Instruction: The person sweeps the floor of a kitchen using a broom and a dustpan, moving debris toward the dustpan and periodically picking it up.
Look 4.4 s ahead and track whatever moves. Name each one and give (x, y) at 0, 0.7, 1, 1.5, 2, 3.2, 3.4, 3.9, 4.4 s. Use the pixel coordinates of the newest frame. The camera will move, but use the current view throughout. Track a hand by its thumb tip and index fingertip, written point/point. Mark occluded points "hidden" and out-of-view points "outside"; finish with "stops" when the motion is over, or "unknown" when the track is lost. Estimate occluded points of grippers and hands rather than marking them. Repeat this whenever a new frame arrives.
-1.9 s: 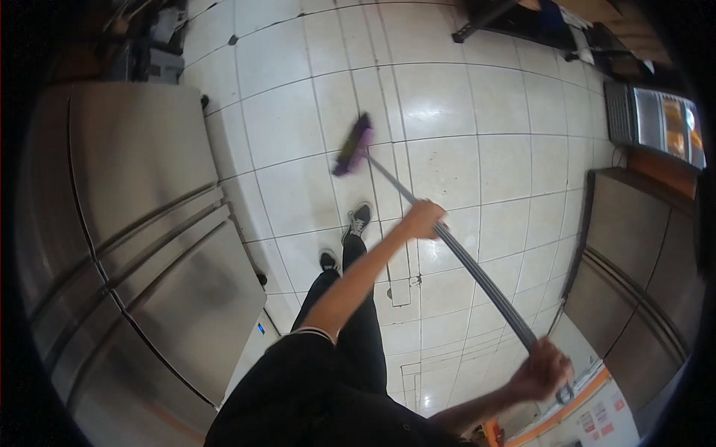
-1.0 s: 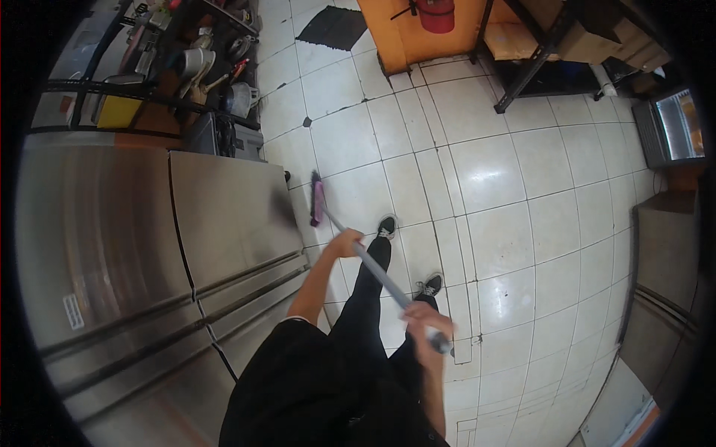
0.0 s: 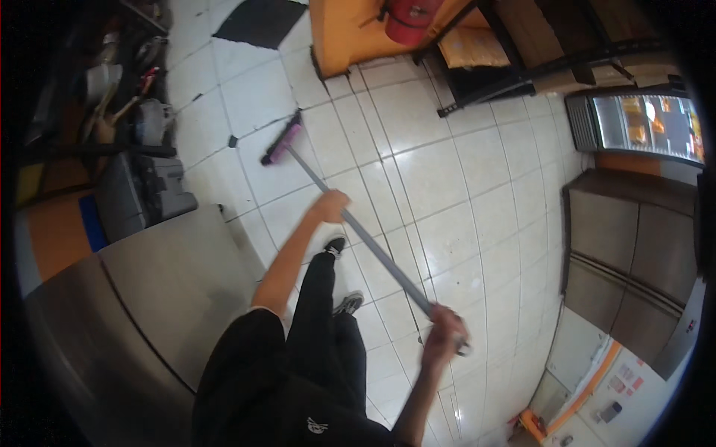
purple broom with gray handle: (320, 184) (428, 258) (390, 185) (514, 298) (519, 197) (481, 115) (490, 176) (536, 171) (533, 179)
left hand: (345, 221)/(345, 212) (447, 303)/(446, 295) (369, 219)/(370, 210) (492, 329)/(494, 323) (464, 222)/(464, 216) (428, 144)/(431, 140) (457, 218)/(460, 216) (510, 201)/(511, 198) (504, 203)/(506, 198)
right hand: (462, 324)/(447, 324) (545, 406)/(533, 415) (477, 317)/(472, 321) (546, 384)/(540, 392) (571, 331)/(560, 336) (538, 239)/(534, 237) (560, 313)/(556, 320) (566, 313)/(559, 320) (568, 298)/(566, 294)

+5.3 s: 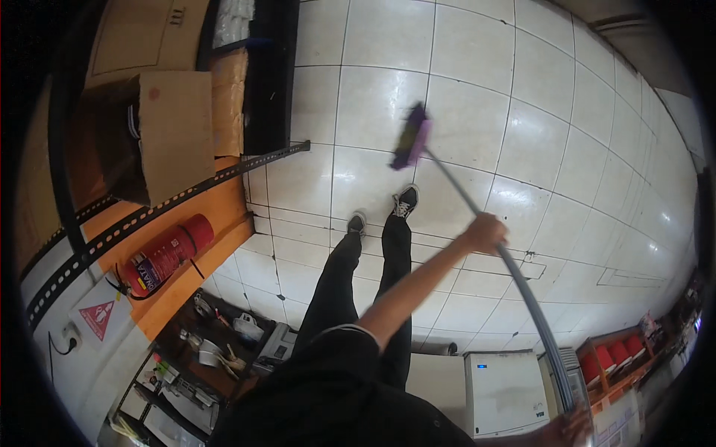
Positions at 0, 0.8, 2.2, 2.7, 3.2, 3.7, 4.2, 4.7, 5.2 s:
purple broom with gray handle: (470, 203) (253, 266) (584, 318) (449, 149) (586, 163) (379, 11) (611, 39) hidden hidden
left hand: (499, 249)/(498, 242) (298, 259)/(290, 258) (562, 318)/(560, 310) (422, 173)/(416, 166) (565, 233)/(560, 223) (405, 81)/(399, 75) (609, 126)/(601, 119) unknown
right hand: (595, 425)/(579, 433) (300, 397)/(303, 401) outside (576, 366)/(556, 374) unknown

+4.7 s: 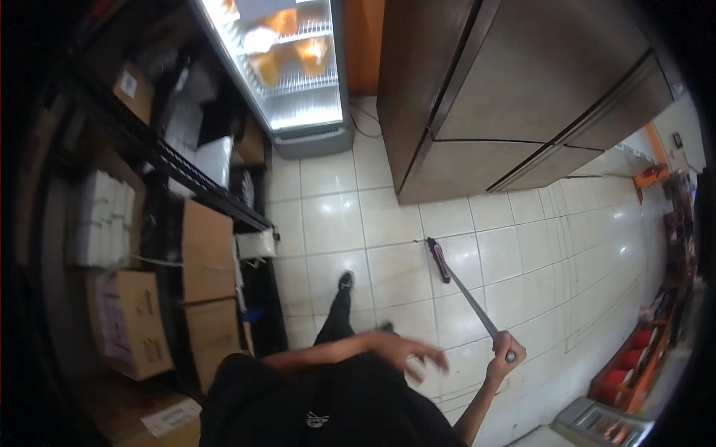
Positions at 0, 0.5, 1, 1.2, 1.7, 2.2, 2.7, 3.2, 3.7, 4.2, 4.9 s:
purple broom with gray handle: (472, 302) (465, 274) (368, 218) (331, 195) (339, 175) (415, 247) (429, 213) (507, 244) (539, 249) (524, 225) (575, 224)
left hand: (418, 386)/(446, 370) outside (394, 268)/(398, 233) (364, 234)/(360, 227) (354, 210)/(353, 206) (433, 289)/(434, 284) (429, 259)/(425, 252) (502, 289)/(498, 281) (517, 280)/(512, 276) (506, 259)/(500, 251) (568, 266)/(564, 261)
right hand: (513, 331)/(502, 347) (506, 274)/(496, 292) (525, 262)/(508, 288) (455, 228)/(445, 251) (420, 223)/(416, 233) (516, 333)/(505, 341) (515, 256)/(510, 269) (602, 310)/(592, 321) (588, 277)/(586, 291) (584, 292)/(581, 291) (640, 251)/(634, 257)

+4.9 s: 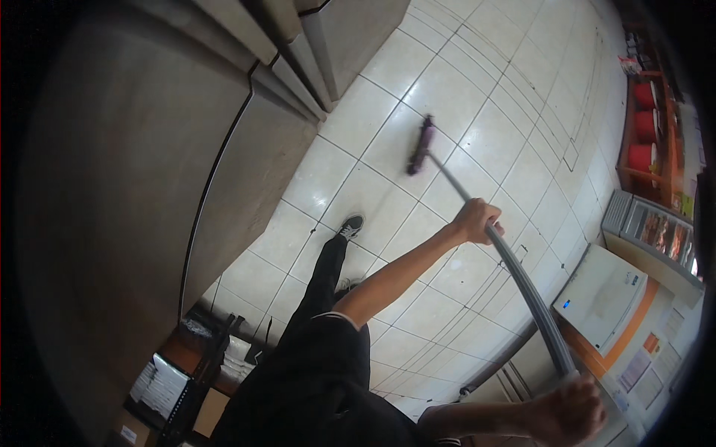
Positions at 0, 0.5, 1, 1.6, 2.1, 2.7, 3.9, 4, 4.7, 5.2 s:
purple broom with gray handle: (462, 192) (376, 152) (487, 188) (500, 233) (617, 292) (522, 348) (593, 208) (594, 201) (580, 264) (535, 297)
left hand: (496, 229)/(484, 224) (408, 183)/(396, 183) (519, 227)/(509, 222) (479, 245)/(473, 245) (584, 306)/(585, 299) (590, 303)/(579, 307) (658, 184)/(655, 178) (659, 192)/(656, 185) (650, 189)/(645, 185) (589, 255)/(583, 256)
right hand: (591, 420)/(568, 426) (544, 273)/(534, 302) (597, 345)/(577, 359) (573, 345)/(569, 365) (609, 367)/(622, 356) (493, 312)/(494, 314) (556, 168)/(554, 173) (555, 162)/(552, 166) (549, 223)/(548, 229) (503, 267)/(502, 270)

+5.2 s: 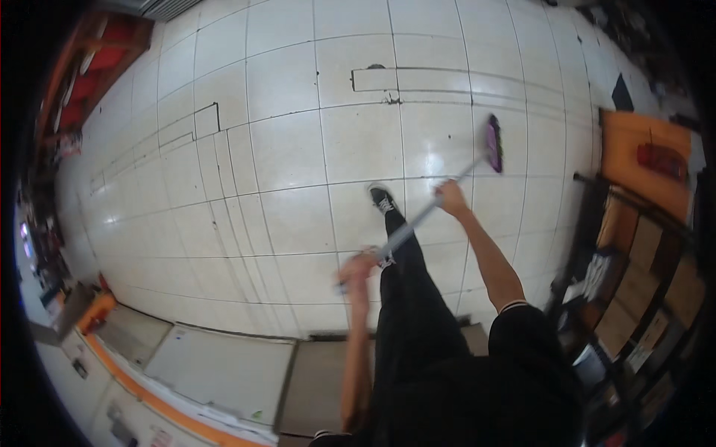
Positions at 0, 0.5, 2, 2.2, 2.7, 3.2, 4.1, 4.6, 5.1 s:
purple broom with gray handle: (460, 178) (225, 200) (371, 180) (364, 139) (212, 83) (194, 83) (288, 10) (162, 15) outside
left hand: (365, 273)/(374, 271) (197, 441)/(219, 444) (208, 217)/(218, 234) (192, 228)/(209, 226) (30, 254)/(45, 276) (75, 146)/(77, 178) (161, 55)/(163, 59) outside/(120, 4) unknown
right hand: (436, 202)/(440, 199) (228, 254)/(230, 251) (367, 195)/(370, 191) (347, 175)/(347, 171) (223, 158)/(225, 151) (217, 138)/(223, 135) (308, 58)/(309, 61) (177, 56)/(183, 57) (214, 36)/(215, 35)

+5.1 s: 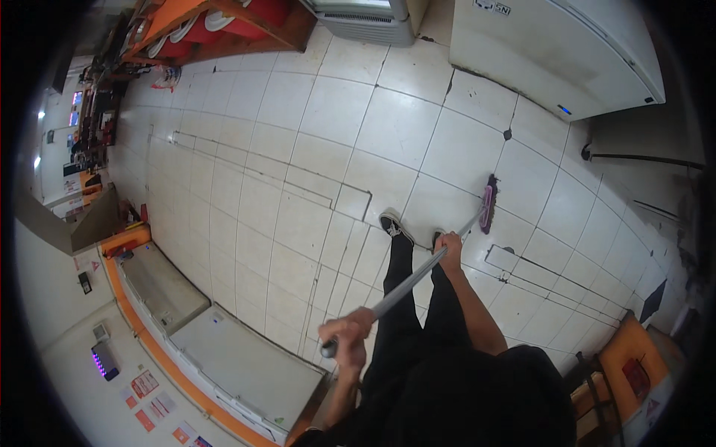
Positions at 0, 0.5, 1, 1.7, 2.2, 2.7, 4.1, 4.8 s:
purple broom with gray handle: (463, 230) (293, 166) (417, 165) (256, 122) (252, 167) (222, 294) (328, 398) (230, 345)
left hand: (352, 332)/(349, 349) (322, 281)/(309, 290) (285, 205)/(290, 216) (248, 149)/(235, 158) (253, 179)/(241, 178) (221, 384)/(215, 373) (309, 376)/(313, 378) (213, 313)/(215, 317)
right hand: (433, 241)/(435, 245) (300, 194)/(310, 199) (423, 194)/(423, 192) (286, 157)/(294, 156) (295, 172)/(300, 176) (253, 259)/(252, 258) (248, 396)/(252, 395) (172, 363)/(176, 358)

